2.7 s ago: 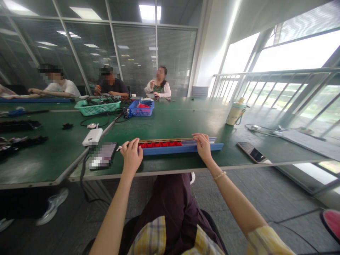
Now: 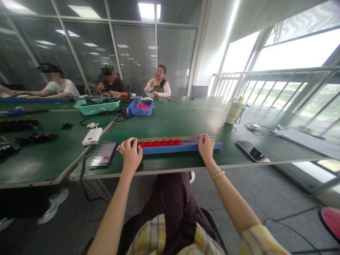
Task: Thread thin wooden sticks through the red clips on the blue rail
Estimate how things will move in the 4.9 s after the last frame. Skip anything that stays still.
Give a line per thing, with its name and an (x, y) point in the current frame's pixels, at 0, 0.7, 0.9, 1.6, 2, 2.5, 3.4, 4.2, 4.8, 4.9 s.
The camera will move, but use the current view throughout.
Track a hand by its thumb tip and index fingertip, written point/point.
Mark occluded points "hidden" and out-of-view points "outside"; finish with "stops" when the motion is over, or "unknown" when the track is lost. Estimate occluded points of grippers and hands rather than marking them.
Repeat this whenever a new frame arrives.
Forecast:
thin wooden stick: (169, 137) (170, 137) (170, 137) (173, 136) (174, 136) (175, 136) (175, 136) (179, 135) stops

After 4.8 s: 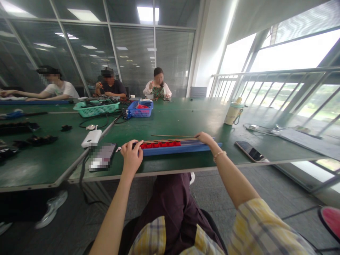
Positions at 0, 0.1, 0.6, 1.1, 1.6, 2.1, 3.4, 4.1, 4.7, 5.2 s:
thin wooden stick: (169, 140) (169, 140) (169, 140) (169, 140) (169, 140) (169, 140) (176, 136) stops
right hand: (199, 138)/(195, 138) (199, 138)/(195, 138) (200, 138)/(195, 138) (197, 139)/(193, 139) (200, 133)/(194, 132) (193, 138)/(193, 140) (197, 133)/(199, 136) (199, 138)/(197, 139) (200, 137)/(196, 139) (197, 131)/(192, 135)

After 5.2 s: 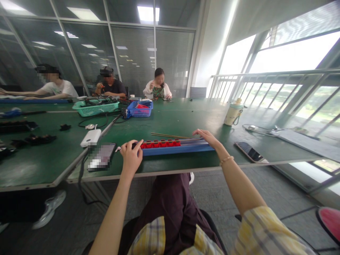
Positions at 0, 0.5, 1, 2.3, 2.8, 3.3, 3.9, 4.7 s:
thin wooden stick: (167, 141) (168, 140) (177, 134) (176, 137) stops
right hand: (197, 131)/(192, 136) (195, 135)/(195, 139) (198, 131)/(197, 136) (191, 137)/(189, 138) (194, 139)/(190, 139) (193, 140)/(191, 140) (192, 141)/(192, 141) (190, 140)/(191, 140)

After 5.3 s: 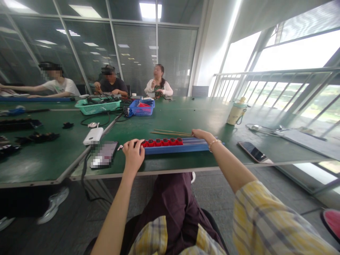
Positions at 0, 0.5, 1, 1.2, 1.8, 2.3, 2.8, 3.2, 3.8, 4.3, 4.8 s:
thin wooden stick: (178, 132) (179, 129) (175, 135) (172, 138) (172, 138) (173, 137) (173, 137) (174, 136) (177, 134) (172, 137) (171, 137)
thin wooden stick: (178, 132) (178, 129) (174, 136) (170, 138) stops
left hand: (142, 147)/(144, 141) (142, 147)/(144, 141) (141, 147)/(138, 137) (141, 147)/(138, 136) (142, 146)/(142, 141) (142, 146)/(143, 141) (141, 147)/(145, 141) (142, 147)/(145, 142) (142, 146)/(145, 141) (141, 146)/(144, 139) (140, 145)/(144, 138)

